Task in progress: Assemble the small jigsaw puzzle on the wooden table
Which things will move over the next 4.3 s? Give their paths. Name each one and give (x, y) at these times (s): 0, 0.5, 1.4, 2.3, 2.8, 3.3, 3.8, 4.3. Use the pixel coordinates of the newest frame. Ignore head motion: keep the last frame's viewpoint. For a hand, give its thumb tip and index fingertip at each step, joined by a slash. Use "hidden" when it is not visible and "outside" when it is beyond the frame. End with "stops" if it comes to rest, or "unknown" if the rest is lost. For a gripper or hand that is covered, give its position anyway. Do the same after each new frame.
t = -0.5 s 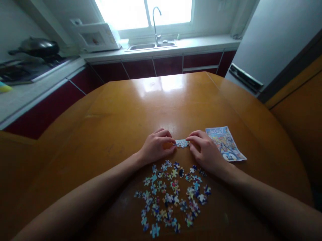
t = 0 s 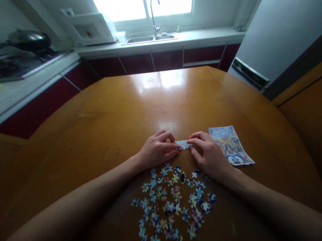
left hand: (178, 151)/(181, 149) (178, 151)/(182, 149) (174, 149)/(181, 148) (173, 145)/(176, 146) (166, 135)/(167, 140) stops
right hand: (193, 147)/(186, 145) (193, 147)/(186, 145) (193, 146)/(186, 145) (196, 143)/(189, 143) (185, 158)/(180, 148) (186, 156)/(184, 144) (184, 158)/(183, 143) (185, 158)/(186, 139)

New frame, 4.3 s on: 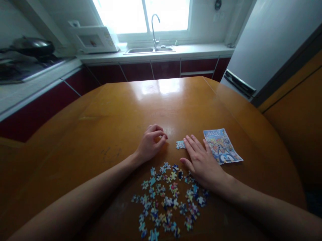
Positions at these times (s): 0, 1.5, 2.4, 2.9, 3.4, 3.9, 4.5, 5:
left hand: (166, 136)/(167, 140) (166, 136)/(167, 140) (166, 136)/(167, 140) (166, 136)/(168, 140) (166, 137)/(167, 140) (166, 137)/(168, 141) (170, 148)/(172, 151) (164, 170)/(163, 165)
right hand: (183, 157)/(183, 141) (192, 159)/(194, 167) (191, 158)/(192, 163) stops

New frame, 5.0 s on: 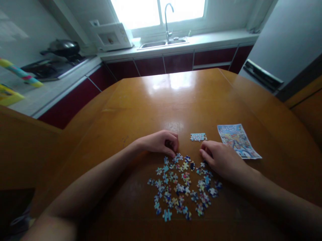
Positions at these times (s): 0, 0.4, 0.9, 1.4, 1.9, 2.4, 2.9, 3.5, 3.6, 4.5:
pale blue puzzle piece: (159, 171) (159, 171) (159, 171) (159, 171) (159, 171) (160, 172) (161, 173) (159, 172) (157, 170) (157, 164)
left hand: (177, 158)/(175, 154) (179, 163)/(174, 155) (176, 165)/(176, 157) (177, 158)/(177, 155) (179, 155)/(176, 154) (179, 194)/(179, 189) (158, 178)/(160, 176) (158, 179)/(161, 178) (156, 176)/(159, 176) (171, 203)/(171, 196)

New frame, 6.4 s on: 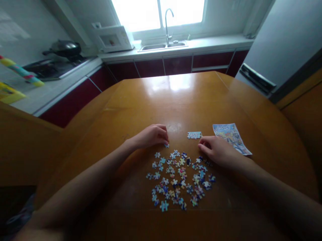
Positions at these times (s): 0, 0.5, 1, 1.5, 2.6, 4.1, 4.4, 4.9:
assembled jigsaw section: (195, 135) (195, 135) (194, 135) (186, 144) (187, 144) (186, 143) (186, 142) (189, 137)
light blue edge puzzle piece: (167, 145) (169, 143) (171, 141) (177, 142) (181, 143) (178, 143) hidden hidden
left hand: (170, 144)/(167, 144) (173, 142)/(166, 143) (169, 144)/(168, 143) (175, 144)/(174, 143) (179, 145)/(178, 144) (176, 139)/(178, 141) stops
right hand: (200, 146)/(201, 151) (200, 146)/(200, 151) (200, 136)/(197, 136) (193, 148)/(188, 146) (192, 148)/(186, 146) (191, 150)/(186, 145) (189, 154)/(186, 147) (190, 151)/(189, 140)

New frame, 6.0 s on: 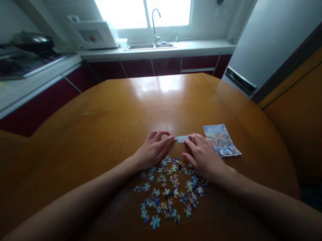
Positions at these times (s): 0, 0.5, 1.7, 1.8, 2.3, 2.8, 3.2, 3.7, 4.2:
left hand: (169, 147)/(176, 138) (170, 147)/(177, 140) (162, 136)/(164, 137) (165, 142)/(165, 143) (166, 151)/(167, 150) (160, 178)/(160, 178) (156, 197)/(151, 193) (163, 182)/(156, 180) (156, 133)/(158, 140)
right hand: (184, 153)/(184, 141) (184, 153)/(183, 142) (194, 141)/(188, 140) (194, 140)/(188, 141) (192, 142)/(188, 143) (192, 143)/(188, 144) (193, 142)/(189, 143) (195, 143)/(188, 143) (196, 150)/(198, 156)

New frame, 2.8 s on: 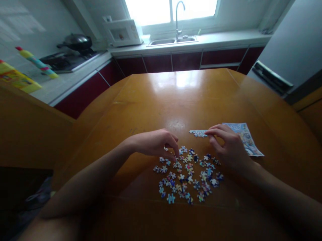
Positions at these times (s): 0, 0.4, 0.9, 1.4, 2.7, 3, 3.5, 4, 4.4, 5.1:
blue and white puzzle piece: (180, 151) (180, 151) (180, 151) (180, 151) (180, 151) (180, 151) (179, 145) (180, 145) (190, 133) (192, 134)
left hand: (178, 161)/(177, 161) (172, 177)/(168, 173) (179, 166)/(173, 163) (175, 123)/(175, 130) (178, 130)/(177, 135) (174, 150)/(178, 140) (182, 140)/(180, 143) (180, 146)/(179, 144) (191, 134)/(189, 135) (192, 131)/(195, 130)
right hand: (210, 136)/(206, 136) (211, 135)/(206, 136) (212, 136)/(205, 136) (212, 144)/(213, 150) (205, 147)/(208, 152) (206, 147)/(208, 152) (206, 147)/(208, 152) (205, 147)/(209, 152) stops

